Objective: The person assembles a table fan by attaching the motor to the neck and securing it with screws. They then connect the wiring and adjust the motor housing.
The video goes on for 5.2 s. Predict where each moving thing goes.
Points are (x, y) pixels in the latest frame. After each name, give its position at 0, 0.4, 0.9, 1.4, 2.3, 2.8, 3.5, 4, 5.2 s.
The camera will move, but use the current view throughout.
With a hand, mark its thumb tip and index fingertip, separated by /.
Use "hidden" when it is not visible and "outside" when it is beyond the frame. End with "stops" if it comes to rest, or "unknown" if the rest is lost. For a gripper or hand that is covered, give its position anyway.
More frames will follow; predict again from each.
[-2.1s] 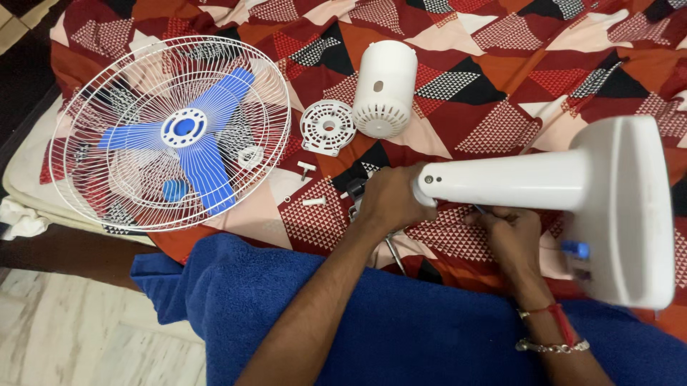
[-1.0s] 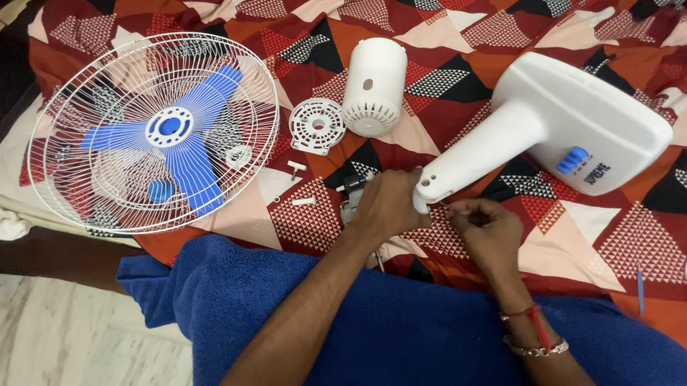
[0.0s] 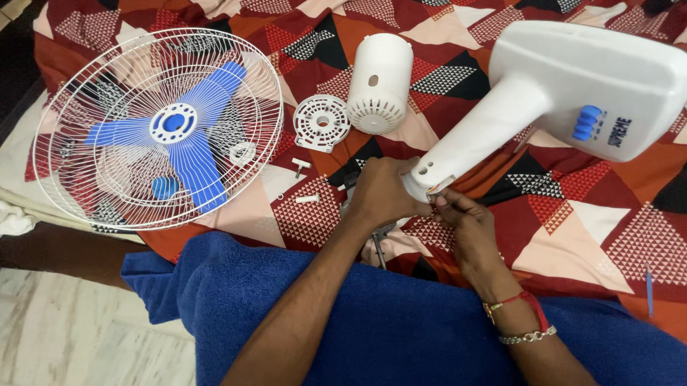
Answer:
white fan stand with base and blue buttons: (542, 102) (542, 107) (545, 88) (542, 80) (555, 107) (519, 95) (528, 97) (559, 106) (597, 183)
fan motor with white bracket and wires: (374, 208) (374, 209) (377, 216) (380, 216) (382, 223) (381, 218) (382, 220) (386, 224) (380, 230)
metal pivot bolt: (423, 170) (427, 175) (427, 177) (431, 179) (439, 190) (434, 177) (438, 182) (434, 184) (428, 200)
left hand: (433, 210)/(419, 157) (435, 215)/(432, 173) (437, 220)/(421, 161) (439, 222)/(421, 161) (437, 236)/(432, 175) (446, 216)/(439, 178) (456, 208)/(450, 176) (463, 201)/(455, 167) (462, 223)/(449, 183)
right hand: (441, 201)/(434, 192) (437, 205)/(430, 195) (440, 203)/(437, 200) (448, 201)/(453, 195) (460, 210)/(477, 209) (453, 209)/(454, 196) (452, 210)/(451, 201) (448, 209)/(448, 203) (454, 211)/(447, 200)

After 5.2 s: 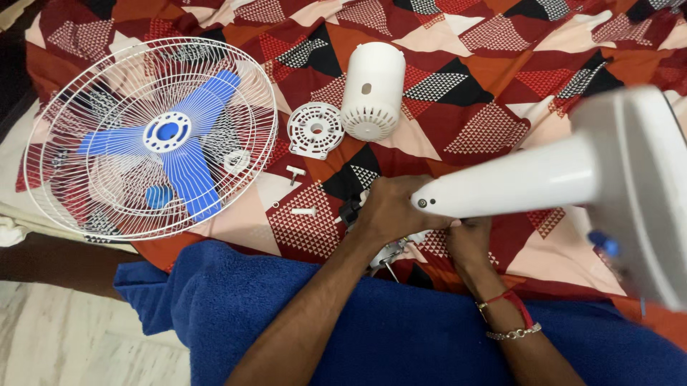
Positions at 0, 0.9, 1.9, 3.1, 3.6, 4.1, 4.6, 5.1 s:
white fan stand with base and blue buttons: (585, 182) (563, 114) (557, 100) (505, 67) (507, 68) (498, 65) (497, 65) (507, 67)
left hand: (456, 225)/(442, 186) (454, 216)/(433, 185) (455, 215)/(428, 187) (443, 188)/(417, 183) (442, 190)/(415, 189) (440, 188)/(413, 189) (438, 189)/(413, 188) (443, 194)/(416, 189)
right hand: (448, 212)/(441, 201) (448, 210)/(439, 204) (443, 204)/(439, 201) (429, 203)/(422, 200) (432, 204)/(424, 201) (430, 204)/(424, 201) (428, 205)/(422, 204) (435, 208)/(433, 201)

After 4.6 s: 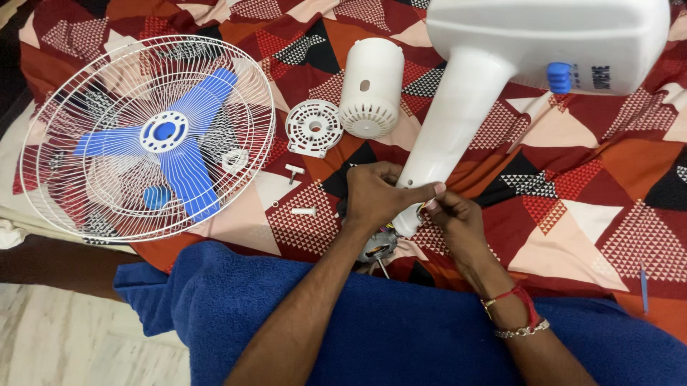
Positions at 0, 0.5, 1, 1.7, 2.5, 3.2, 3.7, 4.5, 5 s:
white fan stand with base and blue buttons: (500, 61) (510, 63) (553, 95) (541, 119) (545, 122) (549, 139) stops
thin blue pry tool: hidden hidden hidden (472, 183) (463, 199) (442, 197) (443, 199) (481, 180) (450, 192)
left hand: (438, 187)/(413, 186) (443, 192)/(416, 188) (458, 207)/(435, 183) (454, 207)/(442, 186) (443, 228)/(433, 190) (435, 232)/(422, 179) (432, 229)/(424, 180) (435, 234)/(430, 179) (426, 232)/(437, 168)
right hand: (428, 203)/(422, 202) (435, 206)/(433, 199) (455, 209)/(454, 192) (471, 189)/(475, 176) (465, 205)/(466, 195) (452, 205)/(452, 195) (452, 206)/(454, 195) (488, 188)/(493, 176) (427, 213)/(438, 183)

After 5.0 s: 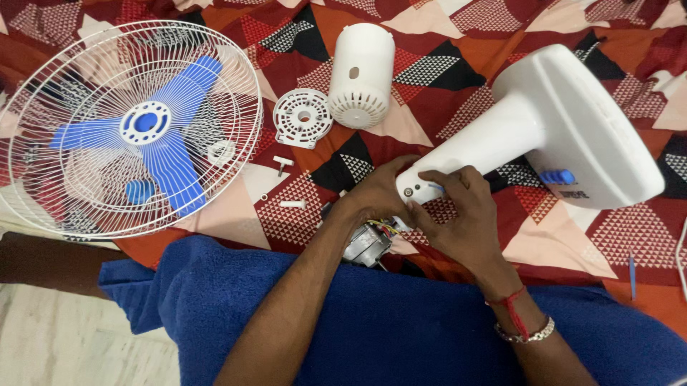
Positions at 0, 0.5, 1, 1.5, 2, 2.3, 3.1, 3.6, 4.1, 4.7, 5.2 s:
white fan stand with base and blue buttons: (534, 129) (531, 126) (530, 126) (517, 123) stops
thin blue pry tool: (436, 187) (418, 191) (418, 184) (441, 171) (472, 179) (475, 188) hidden hidden hidden (602, 263) (602, 263)
metal pivot bolt: (408, 191) (407, 190) (406, 188) (407, 174) (409, 165) (296, 161) hidden hidden (280, 187) stops
left hand: (414, 227)/(424, 162) (413, 224)/(426, 165) (413, 221)/(408, 165) (414, 193)/(406, 161) (410, 169)/(412, 157) (306, 160)/(305, 152) (272, 171)/(269, 168) (342, 179)/(331, 162) (406, 235)/(387, 183) (407, 234)/(390, 185) (418, 242)/(384, 187)
right hand: (414, 208)/(424, 178) (412, 200)/(413, 185) (415, 195)/(421, 179) (421, 182)/(431, 171) (462, 172)/(444, 175) (455, 175)/(449, 182) (471, 175)/(459, 181) (494, 176)/(486, 166) (531, 221)/(530, 211) (595, 242)/(608, 233) (453, 197)/(476, 149)

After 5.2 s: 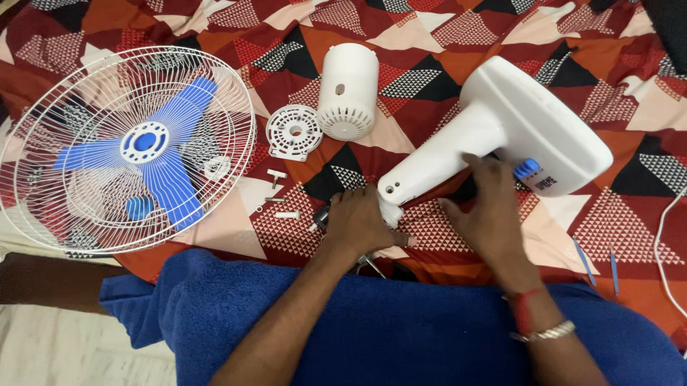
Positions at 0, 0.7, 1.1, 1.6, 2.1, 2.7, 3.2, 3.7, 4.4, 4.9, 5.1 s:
white fan stand with base and blue buttons: (497, 131) (530, 138) (531, 140) (562, 144) (550, 148) (555, 145) (554, 130) (546, 127) stops
fan motor with white bracket and wires: (353, 233) (364, 224) (366, 225) (364, 225) (366, 224) (365, 222) (372, 220) (365, 222) (374, 221) (375, 213) (374, 213)
left hand: (409, 248)/(375, 196) (392, 242)/(402, 210) (398, 245)/(406, 212) (399, 247)/(403, 211) (399, 247)/(402, 213) (394, 240)/(401, 206) (406, 256)/(410, 182) (364, 256)/(349, 168) (377, 259)/(356, 185) (377, 262)/(355, 174) (371, 256)/(350, 174)
right hand: (440, 204)/(459, 158) (454, 211)/(437, 169) (444, 218)/(436, 182) (459, 201)/(459, 175) (488, 209)/(466, 166) (489, 177)/(499, 172) (499, 167)/(503, 160) (495, 183)/(507, 173) (425, 225)/(435, 214) (452, 217)/(464, 202) (480, 180)/(498, 183)

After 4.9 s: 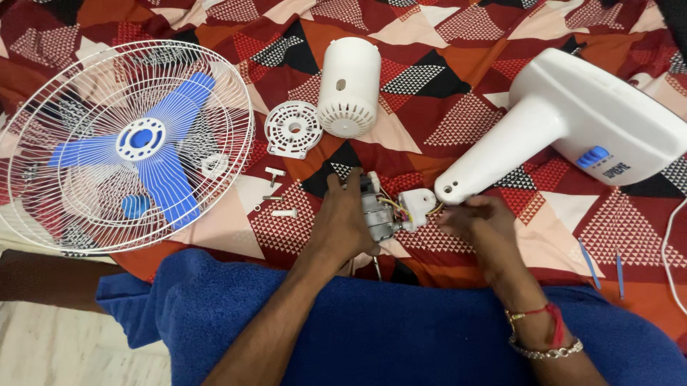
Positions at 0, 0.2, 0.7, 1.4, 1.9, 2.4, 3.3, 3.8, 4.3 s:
white fan stand with base and blue buttons: (554, 122) (554, 122) (578, 121) stops
fan motor with white bracket and wires: (375, 212) (374, 212) (372, 211) (369, 207) (368, 210) (371, 205) (381, 200) stops
left hand: (377, 261)/(355, 172) (371, 255)/(350, 171) (374, 252)/(351, 170) (388, 229)/(350, 207) (390, 215)/(367, 205) (393, 202)/(353, 196) (398, 194)/(357, 182) (392, 196)/(389, 195) (402, 200)/(391, 188)
right hand: (455, 215)/(467, 200) (483, 177)/(502, 181) (503, 165)/(503, 167) (458, 216)/(447, 216) (430, 229)/(421, 224) (422, 229)/(420, 214) (424, 204)/(421, 208) (419, 211)/(420, 206) (438, 205)/(430, 210)

